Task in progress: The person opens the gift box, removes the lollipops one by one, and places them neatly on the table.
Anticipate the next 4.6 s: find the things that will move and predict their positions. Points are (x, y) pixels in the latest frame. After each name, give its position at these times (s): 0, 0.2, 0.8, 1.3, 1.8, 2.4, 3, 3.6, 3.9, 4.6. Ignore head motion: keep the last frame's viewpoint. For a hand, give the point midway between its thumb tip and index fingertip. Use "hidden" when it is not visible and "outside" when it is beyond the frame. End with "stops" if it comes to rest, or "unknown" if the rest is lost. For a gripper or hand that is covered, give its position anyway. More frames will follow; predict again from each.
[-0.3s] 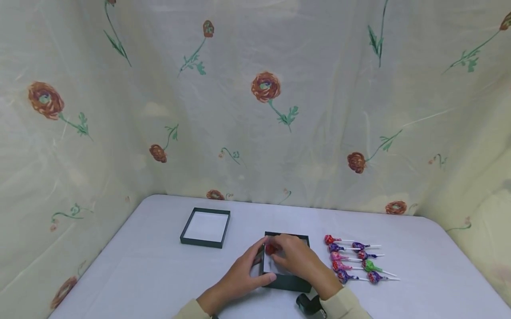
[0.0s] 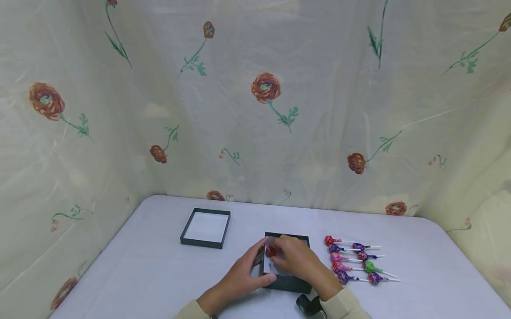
bunch of red and pink lollipops: (271, 252) (271, 253) (273, 255) (273, 256) (273, 256) (273, 257) (272, 255) (275, 246) (283, 240) (315, 233)
right hand: (274, 247) (275, 248) (275, 247) (275, 251) (275, 253) (275, 254) (273, 251) (277, 241) (285, 236) (315, 230)

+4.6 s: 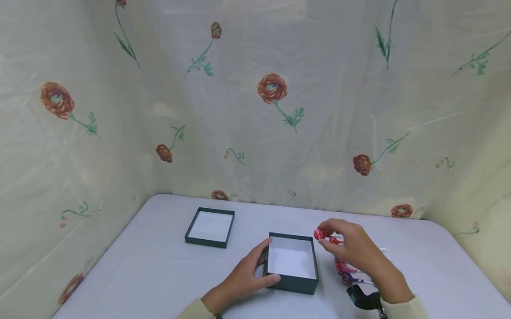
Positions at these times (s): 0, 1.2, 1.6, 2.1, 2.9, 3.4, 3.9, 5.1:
bunch of red and pink lollipops: (320, 234) (380, 271) (382, 278) (385, 286) stops
right hand: (319, 231) (373, 265) (374, 271) (376, 279) (379, 286) (380, 287) (380, 286) (377, 282)

